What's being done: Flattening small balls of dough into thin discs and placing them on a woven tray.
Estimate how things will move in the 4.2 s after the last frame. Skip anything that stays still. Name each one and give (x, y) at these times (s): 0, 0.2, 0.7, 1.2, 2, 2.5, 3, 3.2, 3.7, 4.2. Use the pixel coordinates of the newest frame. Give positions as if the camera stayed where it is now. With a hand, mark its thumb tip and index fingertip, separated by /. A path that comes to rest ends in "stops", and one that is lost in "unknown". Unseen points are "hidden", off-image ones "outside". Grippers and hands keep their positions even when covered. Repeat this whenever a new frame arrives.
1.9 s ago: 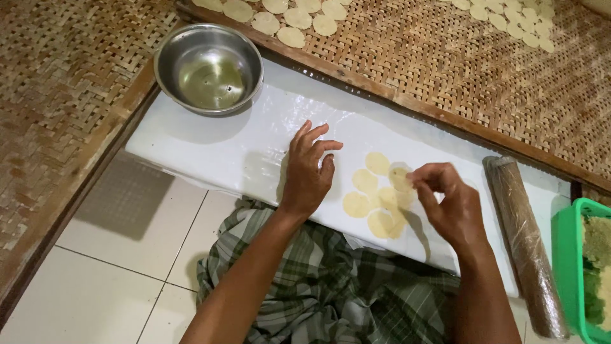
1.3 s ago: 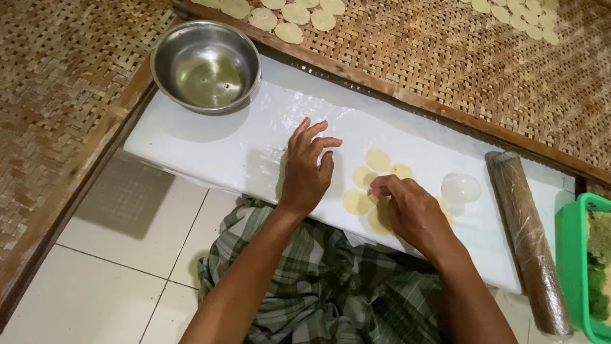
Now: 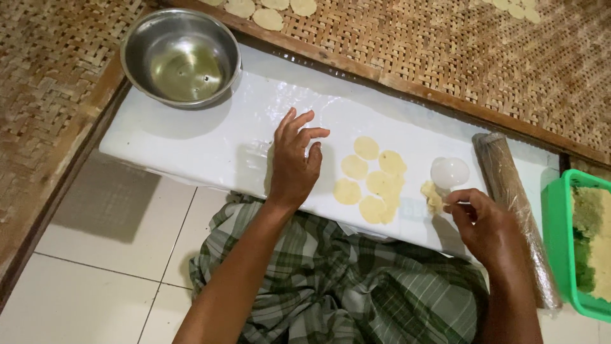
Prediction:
right hand: (448, 210)/(450, 201) (449, 209)/(456, 201) (453, 200)/(452, 193) (462, 197)/(456, 186) (421, 196)/(417, 155) (404, 189)/(406, 160) (412, 204)/(416, 183) (415, 207)/(414, 191) (397, 210)/(398, 201) (401, 211)/(401, 203)

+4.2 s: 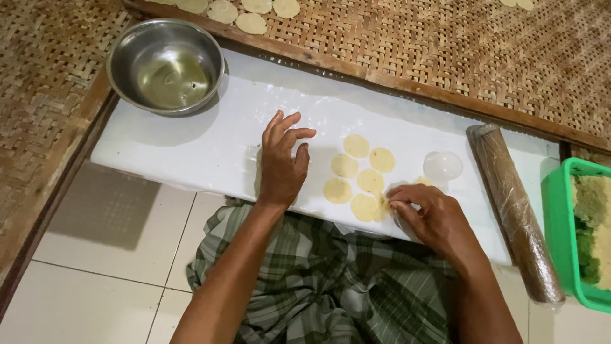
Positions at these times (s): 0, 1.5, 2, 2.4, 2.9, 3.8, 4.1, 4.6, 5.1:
small lump of dough scraps: (422, 183) (422, 183) (423, 191) (424, 190) (422, 189) (430, 196) stops
ragged strip of dough trimming: (383, 205) (419, 202) (429, 201) hidden hidden hidden hidden hidden hidden
left hand: (303, 147)/(311, 135) (303, 147)/(310, 135) (303, 146)/(310, 133) (302, 148)/(309, 135) (302, 149)/(309, 136) (302, 149)/(308, 136) (301, 148)/(308, 136) (306, 145)/(311, 132) (296, 153)/(295, 128)
right hand: (394, 207)/(393, 199) (413, 213)/(414, 194) (433, 210)/(430, 192) (435, 202)/(444, 196) (435, 200)/(438, 194) (447, 190)/(445, 184) (467, 191)/(454, 178) (408, 137)/(383, 110) (216, 103)/(189, 80)

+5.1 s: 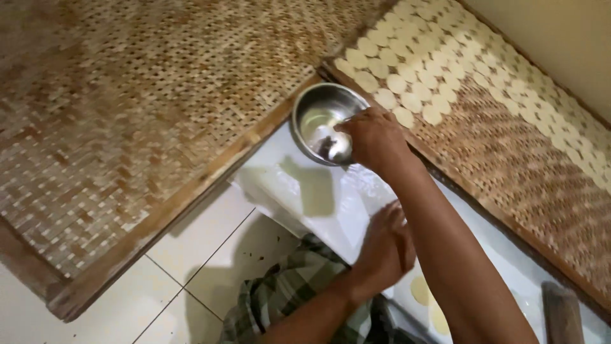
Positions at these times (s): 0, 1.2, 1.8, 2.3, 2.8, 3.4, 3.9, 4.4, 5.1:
thin dough disc with a dark speck: (461, 267) (461, 267) (461, 267) (461, 267) (461, 267) (464, 267) (473, 246) (478, 249) (494, 236)
left hand: (415, 233)/(425, 213) (423, 237)/(448, 229) (544, 300)/(547, 265) (490, 202)/(492, 182) (484, 212)/(488, 189) (488, 218)/(499, 199) (470, 235)/(453, 214) (469, 235)/(464, 221) (492, 227)/(499, 211)
right hand: (349, 155)/(337, 129) (533, 278)/(522, 263) (550, 262)/(519, 223) (527, 270)/(528, 269) (474, 266)/(472, 257) (470, 272)/(473, 261) (490, 266)/(502, 243) (493, 266)/(502, 252) (517, 251)/(517, 228)

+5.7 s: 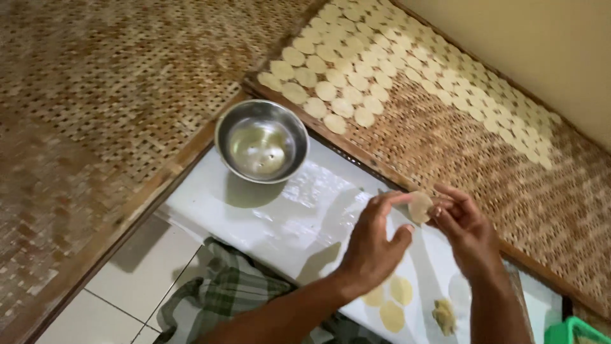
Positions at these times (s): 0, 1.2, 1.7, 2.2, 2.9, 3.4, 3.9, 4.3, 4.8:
thin dough disc with a dark speck: (420, 207) (366, 132) (369, 132) (370, 126) (364, 133) (364, 132) (361, 131) (361, 126) (360, 131)
left hand: (407, 229)/(405, 199) (422, 242)/(436, 219) (420, 233)/(428, 214) (417, 235)/(424, 205) (408, 243)/(419, 199) (407, 241)/(417, 198) (404, 238)/(413, 200) (402, 239)/(414, 198) (398, 238)/(411, 200)
right hand: (438, 210)/(438, 188) (382, 128)/(373, 117) (386, 133)/(370, 114) (381, 119)/(377, 106) (380, 131)/(374, 118) (380, 135)/(367, 118) (372, 128)/(364, 113) (375, 121)/(371, 104) (376, 130)/(369, 116)

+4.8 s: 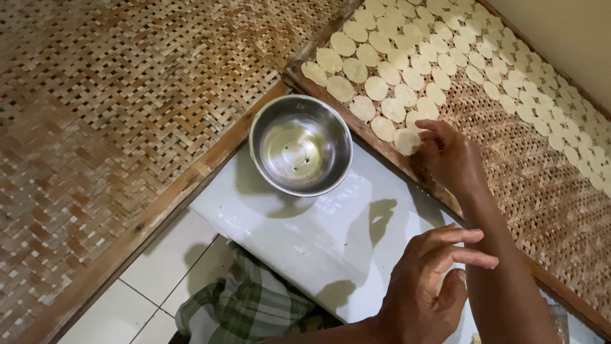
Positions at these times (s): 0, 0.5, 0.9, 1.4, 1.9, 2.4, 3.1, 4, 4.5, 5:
thin pale yellow dough disc: hidden hidden hidden hidden (438, 280) (438, 280) (436, 279) (457, 288) (469, 285) (473, 298)
left hand: (448, 282)/(476, 245) (452, 280)/(477, 241) (447, 276)/(477, 239) (448, 256)/(473, 244) (448, 240)/(466, 221) (449, 247)/(473, 228) (452, 248)/(474, 231) (436, 255)/(435, 225) (434, 255)/(437, 245) (447, 275)/(453, 268)
right hand: (427, 142)/(421, 124) (429, 145)/(416, 129) (418, 152)/(411, 127) (432, 141)/(427, 124) (461, 277)/(464, 275) (415, 270)/(430, 263) (431, 270)/(435, 261) (460, 284)/(460, 267) (482, 292)/(477, 277) (471, 292)/(473, 269)

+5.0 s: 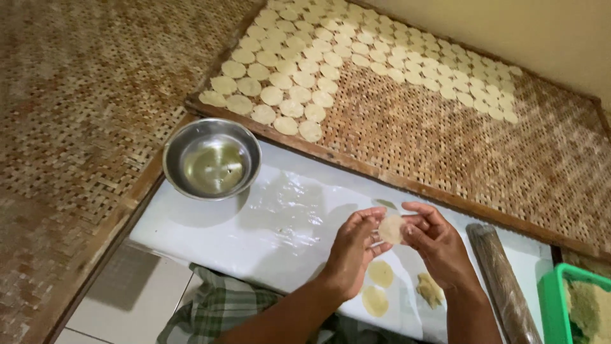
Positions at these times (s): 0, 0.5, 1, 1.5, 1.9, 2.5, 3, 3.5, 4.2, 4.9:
thin pale yellow dough disc: (392, 228) (393, 136) (352, 57) (359, 65) (357, 67) (355, 57) (359, 65) stops
left hand: (372, 219)/(380, 213) (359, 205)/(365, 194) (352, 222)/(357, 212) (349, 217)/(354, 207) (349, 218)/(355, 208) (350, 218)/(357, 207) (350, 221)/(356, 208) (349, 215)/(355, 206) (343, 207)/(349, 196) (329, 188)/(330, 174)
right hand: (409, 227)/(406, 208) (411, 128)/(402, 126) (372, 55)/(368, 50) (375, 65)/(373, 63) (374, 71)/(371, 64) (373, 58)/(369, 51) (377, 70)/(374, 61) (371, 66)/(369, 60) (369, 92)/(370, 68) (421, 251)/(422, 247)

